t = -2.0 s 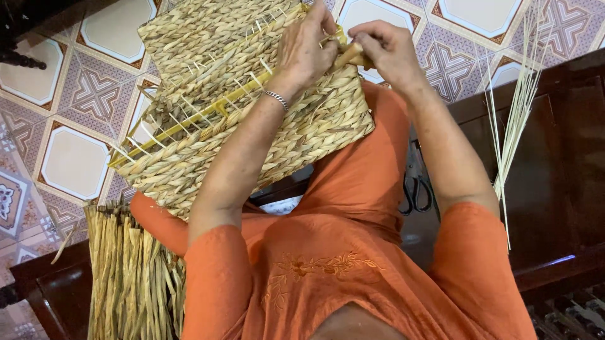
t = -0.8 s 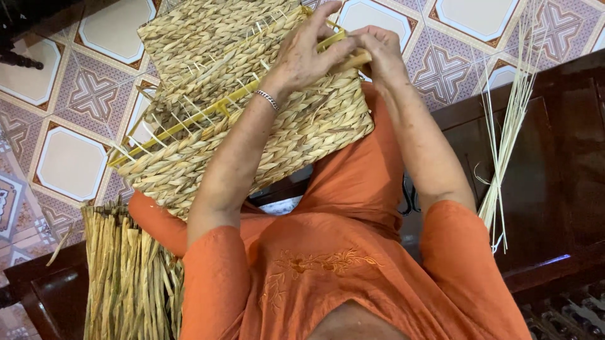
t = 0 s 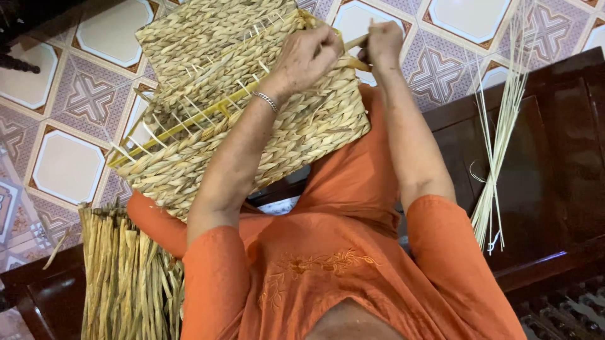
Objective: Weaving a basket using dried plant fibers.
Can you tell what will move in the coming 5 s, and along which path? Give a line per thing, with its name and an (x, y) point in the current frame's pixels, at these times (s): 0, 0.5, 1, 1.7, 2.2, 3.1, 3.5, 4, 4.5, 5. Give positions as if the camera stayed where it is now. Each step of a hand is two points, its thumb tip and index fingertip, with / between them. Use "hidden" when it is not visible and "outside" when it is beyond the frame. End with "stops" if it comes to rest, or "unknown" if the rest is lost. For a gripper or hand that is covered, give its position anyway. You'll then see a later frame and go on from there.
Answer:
woven basket with yellow frame: (257, 127) (263, 126) (259, 126) (264, 118) (271, 86) (273, 136) (246, 160) (258, 147) stops
left hand: (331, 54)/(333, 49) (339, 58)/(340, 44) (335, 47)/(337, 51) (340, 32)/(330, 44) (219, 19)/(218, 25) (165, 160)/(160, 153) (167, 167)/(162, 154) (218, 177)/(199, 167) (196, 164)/(184, 171) (198, 146)/(186, 146)
right hand: (371, 24)/(370, 29) (412, 35)/(405, 28) (378, 30)/(385, 29) (369, 28)/(353, 53) outside (370, 153)/(380, 136) (267, 173)/(270, 156) (198, 176)/(200, 173) (227, 145)/(239, 138) (221, 146)/(224, 141)

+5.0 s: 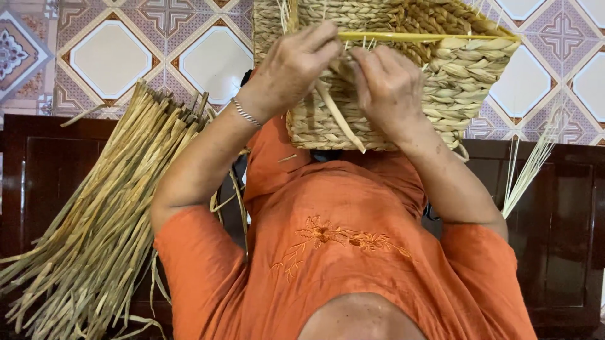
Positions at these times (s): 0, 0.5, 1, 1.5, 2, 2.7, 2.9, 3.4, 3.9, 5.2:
woven basket with yellow frame: (389, 74) (389, 75) (387, 74) (384, 77) (390, 91) (332, 94) (338, 99) (369, 87) (401, 82) (402, 75)
long dried fiber strand: hidden hidden hidden hidden hidden hidden hidden (221, 103) (382, 75) (466, 80)
left hand: (334, 51)/(338, 39) (325, 66)/(326, 58) (341, 68)/(340, 57) (336, 61)/(328, 64) (357, 39)/(371, 13) (188, 106)/(194, 112) (162, 151)/(162, 144) (216, 118)/(215, 112) (347, 84)/(343, 72) (347, 71)/(336, 77)
right hand: (350, 62)/(357, 58) (339, 64)/(346, 63) (359, 67)/(360, 61) (369, 68)/(389, 67) (366, 77)/(376, 68) (376, 71)/(367, 71) (377, 71)/(372, 71) (379, 59)/(379, 48) (402, 68)/(390, 63) (359, 62)/(377, 61)

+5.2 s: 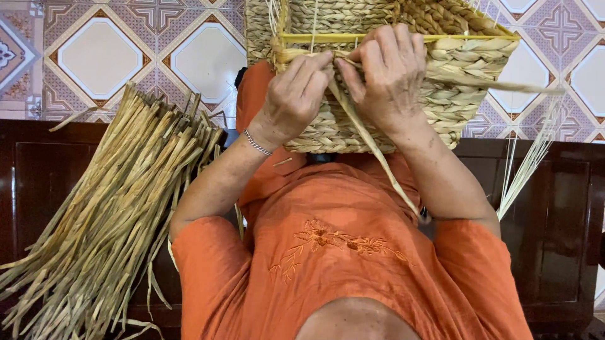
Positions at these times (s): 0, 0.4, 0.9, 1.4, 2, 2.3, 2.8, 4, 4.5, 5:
long dried fiber strand: (454, 80) (477, 116) (474, 130) (468, 114) (482, 121) (498, 122) (496, 126) (514, 129) (512, 131) (510, 126)
left hand: (330, 70)/(319, 76) (337, 36)/(345, 9) (334, 53)/(330, 44) (334, 58)/(331, 51) (340, 54)/(349, 42) (338, 61)/(351, 55) outside/(333, 21) (386, 61)/(401, 55) (398, 42)/(422, 29) (317, 3)/outside
right hand: (344, 60)/(362, 59) (342, 91)/(353, 88) (399, 49)/(420, 22) (346, 76)/(351, 56) (326, 96)/(348, 65) (339, 98)/(354, 65) (339, 99)/(344, 73) (423, 70)/(427, 65) (421, 60)/(419, 53) (423, 67)/(417, 57)

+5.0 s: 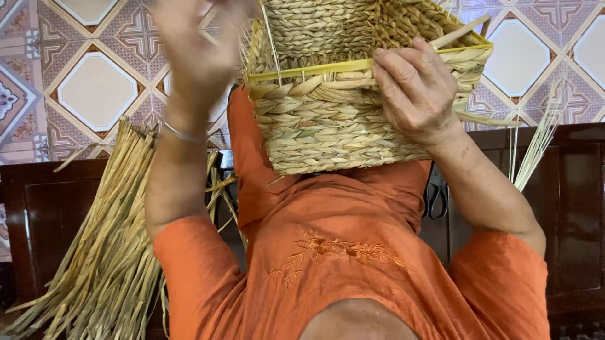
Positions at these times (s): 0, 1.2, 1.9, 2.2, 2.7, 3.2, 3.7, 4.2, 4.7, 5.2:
long dried fiber strand: (477, 118) hidden hidden (475, 138) (501, 137) (485, 104) (465, 110) (480, 74) (376, 20) (309, 46)
left hand: (263, 28)/(280, 10) (351, 88)/(344, 70) (350, 77)/(340, 62) (356, 61)/(336, 58) (328, 74)/(323, 77) (318, 112)/(326, 98) (306, 19)/(286, 27) (345, 53)/(353, 52) (337, 10)/(335, 16) (298, 22)/(296, 28)
right hand: (385, 70)/(376, 62) (375, 76)/(370, 79) (370, 39)/(362, 35) (352, 107)/(359, 76) (364, 68)/(367, 59) (358, 52)/(374, 48) (351, 60)/(367, 57) (359, 46)/(370, 49) (338, 74)/(333, 78) (340, 72)/(335, 78)

